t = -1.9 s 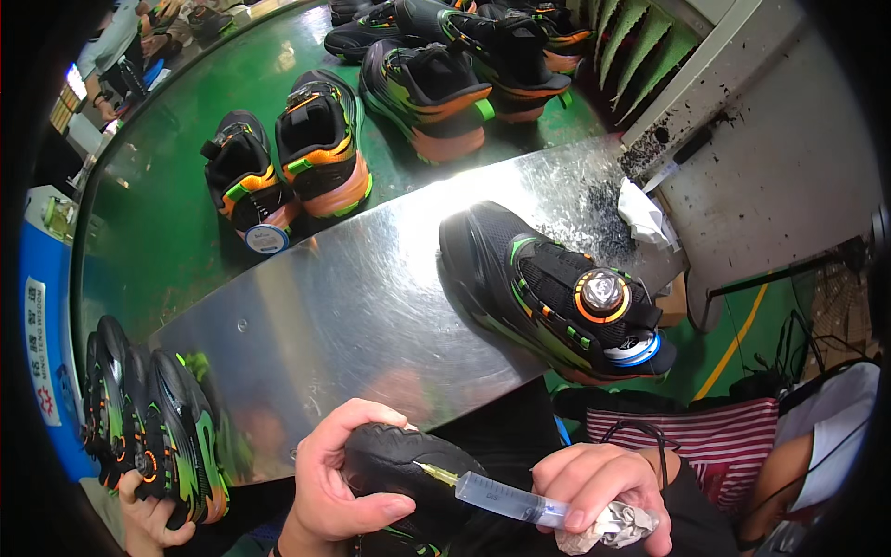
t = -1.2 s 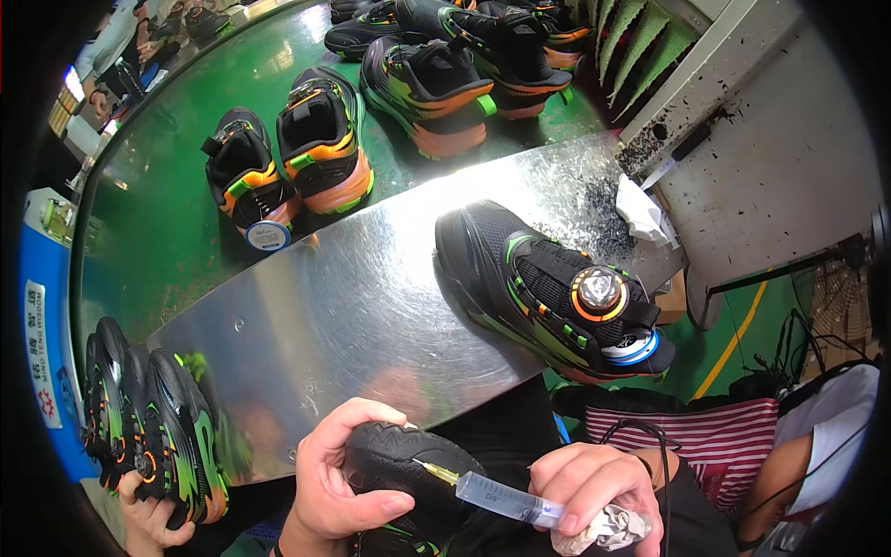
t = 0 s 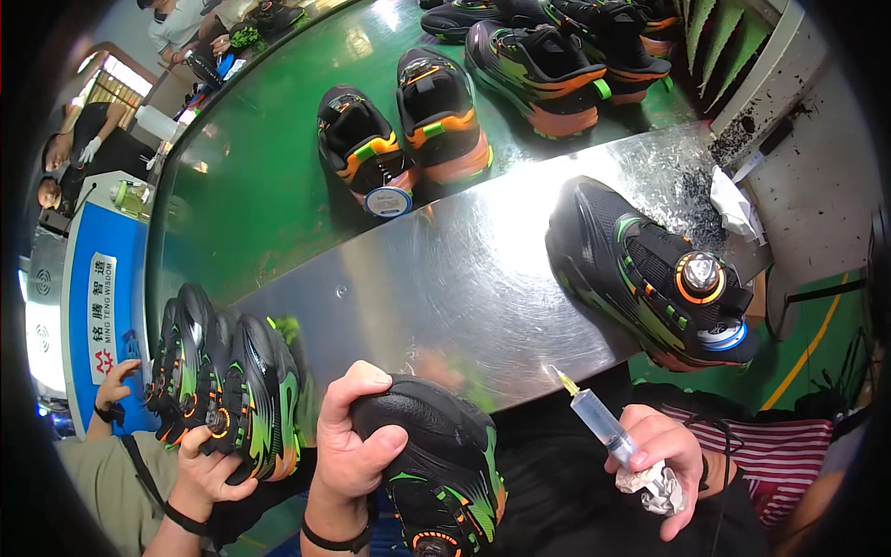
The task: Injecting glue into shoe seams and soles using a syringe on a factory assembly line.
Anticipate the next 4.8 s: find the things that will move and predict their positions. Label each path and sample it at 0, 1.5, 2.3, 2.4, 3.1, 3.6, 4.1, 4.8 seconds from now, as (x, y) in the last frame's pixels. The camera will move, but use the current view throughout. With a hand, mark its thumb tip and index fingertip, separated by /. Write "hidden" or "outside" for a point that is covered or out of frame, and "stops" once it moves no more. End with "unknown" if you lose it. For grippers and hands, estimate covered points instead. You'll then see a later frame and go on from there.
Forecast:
glue syringe with wrapped plunger: (607, 429) (591, 444) (596, 443) (593, 440) (600, 409) (606, 331) (602, 317) (621, 313)
black, green and orange sneaker: (439, 471) (557, 195) (743, 234) (730, 241) outside (366, 12) (382, 12) (370, 16)
black, green and orange sneaker with tag: (647, 276) (647, 276) (647, 276) (673, 335) (267, 34) (374, 45) (400, 39) (394, 36)
left hand: (405, 436)/(382, 379) (541, 24)/outside (691, 336)/(729, 289) (691, 313)/(704, 291) outside (362, 9)/(355, 4) (378, 63)/(368, 25) (180, 387)/(141, 329)
right hand: (651, 545)/(631, 466) (596, 510)/(588, 449) (601, 518)/(595, 459) (598, 516)/(593, 455) (610, 505)/(600, 437) (655, 460)/(630, 352) (653, 443)/(626, 341) (629, 441)/(633, 339)

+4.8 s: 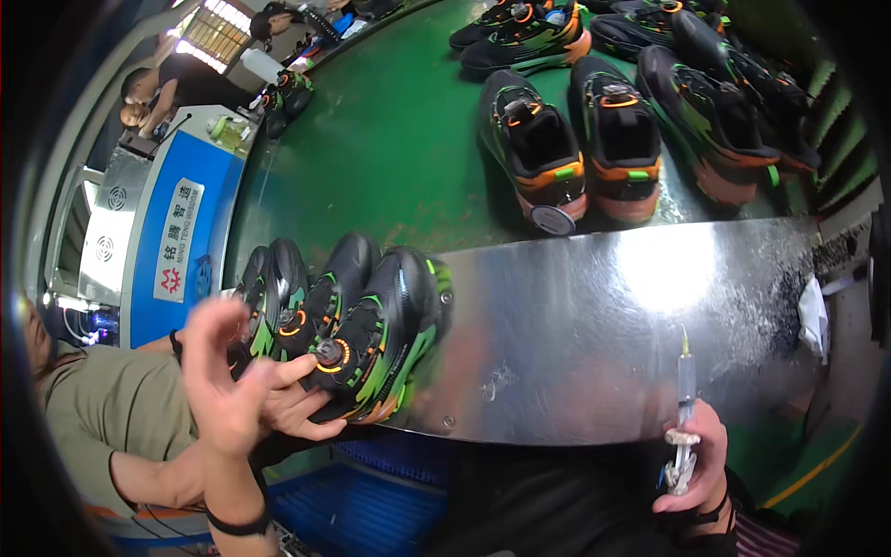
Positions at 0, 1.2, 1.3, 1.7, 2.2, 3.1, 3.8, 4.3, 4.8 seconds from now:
glue syringe with wrapped plunger: (685, 397) (721, 429) (717, 434) (677, 500) (643, 497) (644, 482) (617, 452) (616, 460) (686, 440)
black, green and orange sneaker: (387, 337) (497, 410) (506, 424) (518, 435) (520, 436) (515, 423) (518, 387) (519, 389) (516, 423)
left hand: (264, 367)/(231, 304) (432, 472)/(457, 459) (440, 471)/(478, 465) (445, 483)/(479, 480) (444, 488)/(478, 486) (443, 474)/(477, 460) (436, 428)/(472, 384) (439, 429)/(472, 386) (443, 478)/(479, 459)
right hand: (643, 510)/(685, 426) (679, 519)/(731, 431) (681, 522)/(734, 433) outside/(701, 530) outside/(674, 524) outside/(664, 511) outside/(632, 489) outside/(623, 499) (649, 538)/(689, 455)

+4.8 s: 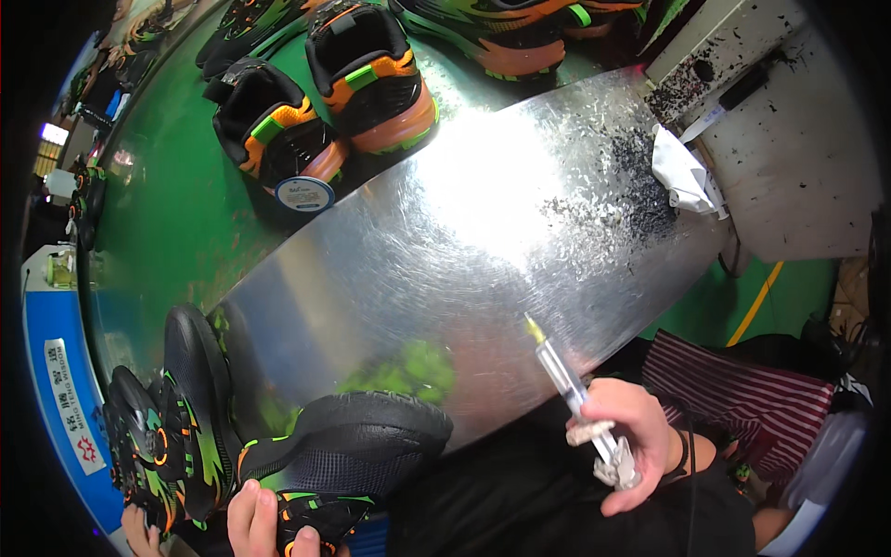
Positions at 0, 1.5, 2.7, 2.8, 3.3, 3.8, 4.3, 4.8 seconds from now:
glue syringe with wrapped plunger: (571, 390) (577, 473) (613, 366) (634, 349) (632, 339) (621, 463) (575, 493) (581, 491)
black, green and orange sneaker: (338, 466) (333, 467) (350, 390) (364, 371) (399, 377) (411, 438) (398, 443) (401, 439)
left hand: (324, 540)/(311, 526) (322, 532)/(313, 525) (303, 480)/(236, 399) (285, 492)/(186, 389) (369, 457)/(379, 389) (410, 510)/(406, 479) (408, 521)/(403, 503) (404, 517)/(401, 506)
right hand: (592, 510)/(581, 411) (692, 539)/(638, 507) (594, 465)/(613, 382) (601, 452)/(633, 370) (619, 433)/(633, 345) (727, 532)/(667, 478) (732, 519)/(622, 508) (729, 523)/(629, 505)

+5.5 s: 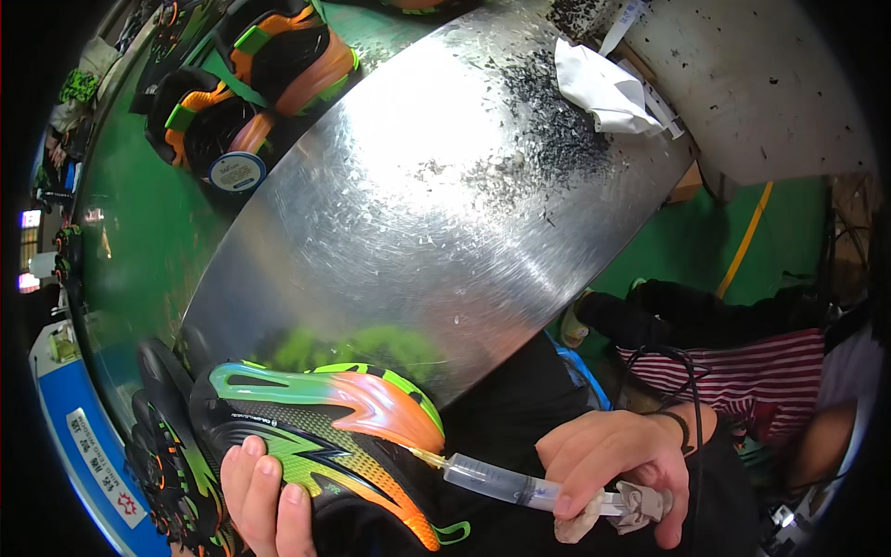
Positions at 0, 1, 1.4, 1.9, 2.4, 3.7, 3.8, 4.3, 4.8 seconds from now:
glue syringe with wrapped plunger: (507, 485) (452, 453) (466, 453) (508, 459) (471, 394) (502, 408) (490, 402) (521, 357) (507, 449)
black, green and orange sneaker: (327, 439) (293, 416) (293, 409) (292, 403) hidden (183, 157) stops
black, green and orange sneaker with tag: (170, 418) (170, 418) (170, 418) hidden hidden (193, 441) (226, 446) (293, 458) (295, 461)
left hand: (328, 504)/(296, 476) (318, 478)/(214, 377) (319, 475)/(217, 377) (332, 407)/(270, 314) (311, 67)/outside (222, 486)/(170, 462) (254, 505)/(208, 495) (286, 526)/(284, 531) (290, 533)/(292, 535)
right hand: (676, 547)/(555, 513) outside/(504, 507) outside/(516, 510) outside/(532, 498) (497, 525)/(468, 463) (529, 500)/(507, 450) (530, 502)/(498, 444) (545, 480)/(528, 368) (617, 554)/(537, 490)

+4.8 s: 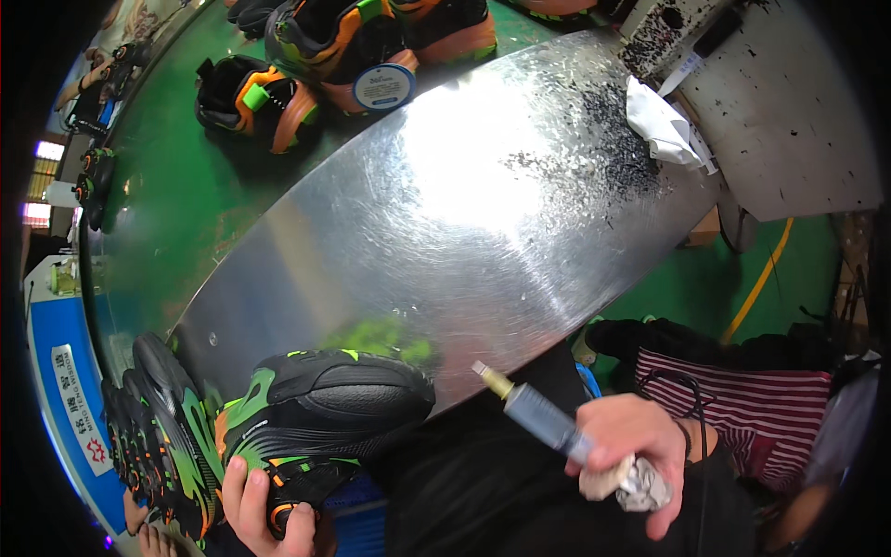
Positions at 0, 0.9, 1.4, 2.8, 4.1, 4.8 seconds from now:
glue syringe with wrapped plunger: (551, 423) (502, 451) (597, 379) (585, 321) (466, 452) (453, 415)
black, green and orange sneaker with tag: (317, 425) (319, 421) (267, 376) (307, 422) (317, 440) (299, 410)
left hand: (293, 503)/(304, 502) (287, 499)/(302, 498) (233, 445)/(203, 353) (327, 485)/(337, 507) (354, 522)/(376, 524) (318, 492)/(271, 494)
right hand: (640, 538)/(583, 459) outside/(539, 493) (655, 506)/(624, 405) (595, 454)/(596, 340) (654, 518)/(515, 478) (657, 471)/(498, 435)

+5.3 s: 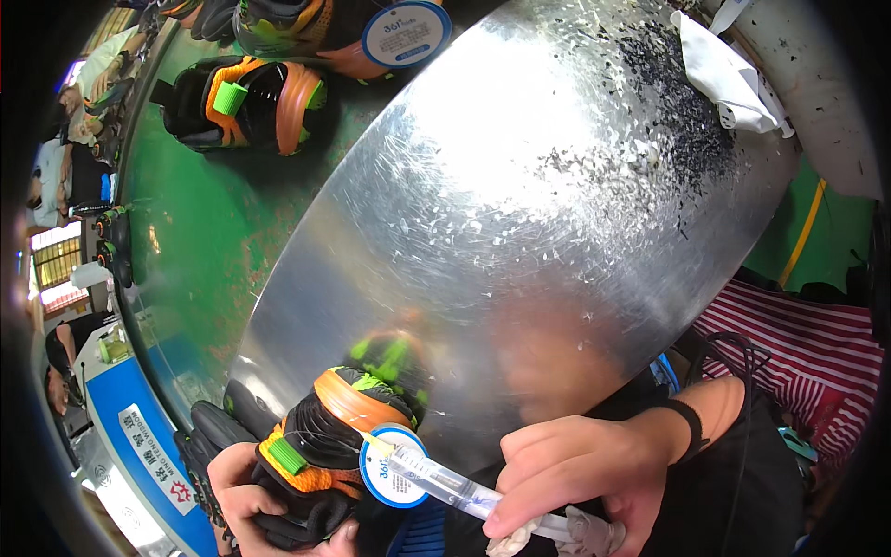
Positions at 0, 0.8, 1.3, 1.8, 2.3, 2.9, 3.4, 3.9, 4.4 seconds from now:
glue syringe with wrapped plunger: (451, 486) (618, 367) (527, 519) (472, 521) (467, 534) (511, 548) outside outside (505, 555)
black, green and orange sneaker with tag: (327, 453) (385, 507) (397, 508) (385, 504) (380, 505) (395, 503) (391, 504) (384, 511) (385, 501)
left hand: (355, 525)/(273, 497) outside/(315, 528) outside/(332, 540) (391, 551)/(317, 529) (385, 545)/(309, 523) outside/(322, 535) outside/(315, 525) stops
right hand: outside/(500, 537) (663, 535)/(653, 395) outside/(572, 549) outside/(517, 555) outside outside outside stops

